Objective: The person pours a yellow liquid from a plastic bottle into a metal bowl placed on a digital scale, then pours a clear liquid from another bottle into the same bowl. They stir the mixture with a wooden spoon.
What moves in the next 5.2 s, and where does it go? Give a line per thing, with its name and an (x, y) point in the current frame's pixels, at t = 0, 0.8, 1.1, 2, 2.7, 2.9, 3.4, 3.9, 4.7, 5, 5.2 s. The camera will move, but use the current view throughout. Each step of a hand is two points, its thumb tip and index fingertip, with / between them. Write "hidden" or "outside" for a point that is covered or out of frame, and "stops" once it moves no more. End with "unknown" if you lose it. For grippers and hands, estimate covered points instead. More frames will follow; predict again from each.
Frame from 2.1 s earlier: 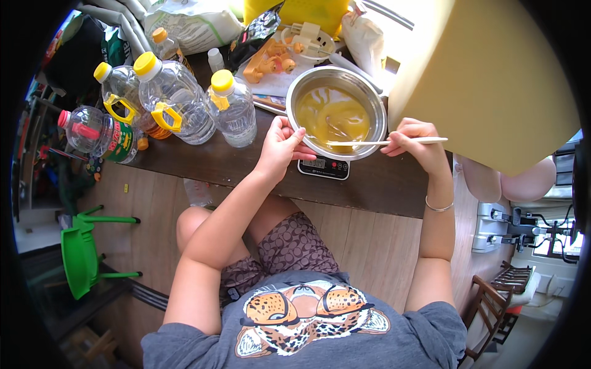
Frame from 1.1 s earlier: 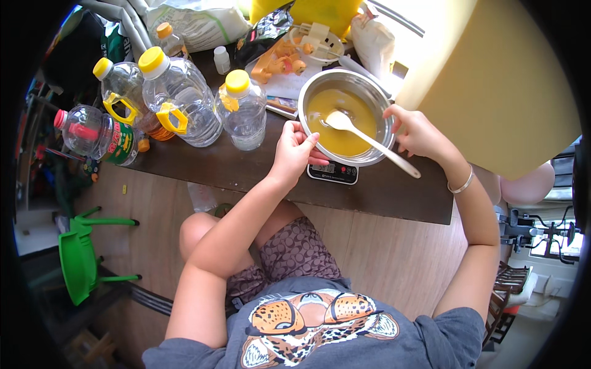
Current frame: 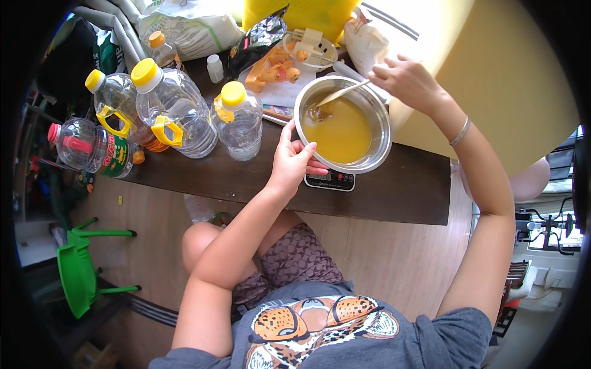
cream-colored spatula: (351, 89) (361, 147) (369, 121) (367, 142) (368, 100) (369, 104) (372, 147) (379, 121) (387, 123) (383, 147) (367, 151)
right hand: (387, 81)/(381, 77) (381, 153)/(383, 161) (403, 129)/(402, 130) (396, 134)/(399, 136) (397, 102)/(399, 103) (398, 107)/(399, 108) (405, 146)/(408, 150) (409, 111)/(412, 114) (415, 122)/(416, 123) (404, 150)/(408, 157) (383, 155)/(390, 165)

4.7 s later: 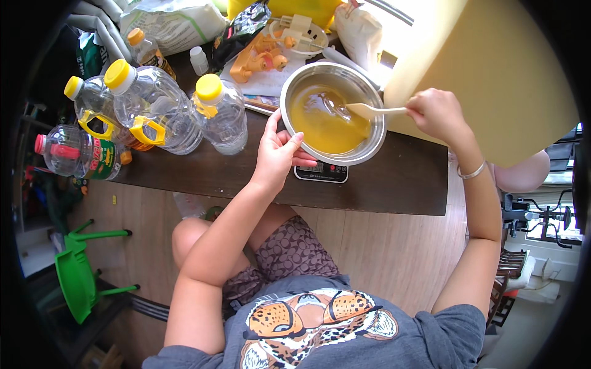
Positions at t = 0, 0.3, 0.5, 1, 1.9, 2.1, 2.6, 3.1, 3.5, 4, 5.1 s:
cream-colored spatula: (384, 112) (380, 137) (362, 141) (374, 116) (352, 130) (372, 138) (365, 98) (351, 127) (369, 133) (364, 93) (372, 111)
right hand: (413, 111)/(415, 112) (402, 141)/(406, 148) (379, 145)/(387, 156) (404, 136)/(407, 144) (388, 127)/(385, 130) (405, 130)/(406, 133) (397, 96)/(399, 99) (388, 130)/(387, 131) (406, 129)/(410, 133) (392, 99)/(393, 101) (406, 115)/(408, 117)

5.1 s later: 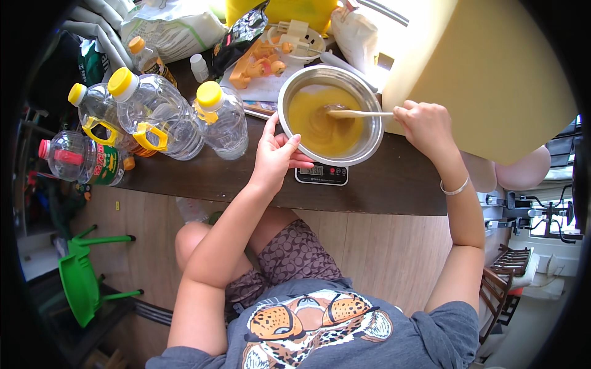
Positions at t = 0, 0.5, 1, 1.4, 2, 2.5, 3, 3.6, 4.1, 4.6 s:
cream-colored spatula: (369, 113) (342, 116) (369, 139) (373, 105) (344, 83) (385, 124) (356, 144) (369, 114) (372, 100) (347, 115)
right hand: (403, 116)/(405, 118) (380, 122)/(377, 120) (402, 133)/(403, 134) (407, 101)/(408, 105) (379, 79)/(380, 80) (412, 122)/(413, 122) (372, 150)/(385, 163) (398, 133)/(404, 140) (407, 116)/(414, 120) (374, 119)/(386, 122)

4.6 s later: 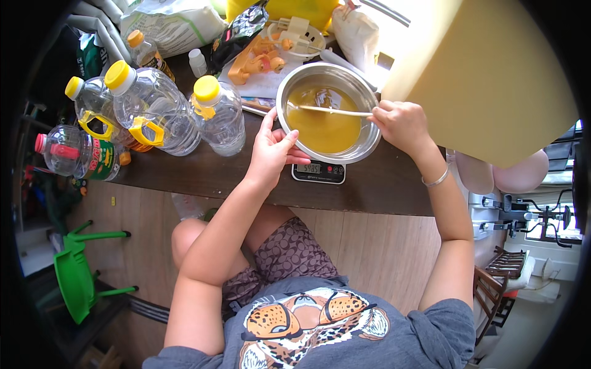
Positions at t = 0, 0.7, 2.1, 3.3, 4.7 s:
cream-colored spatula: (345, 113) (371, 94) (355, 115) (363, 134) (367, 85)
right hand: (373, 118)/(385, 120) (402, 99)/(413, 103) (391, 121)/(396, 126) (393, 135)/(405, 137) (400, 86)/(413, 89)

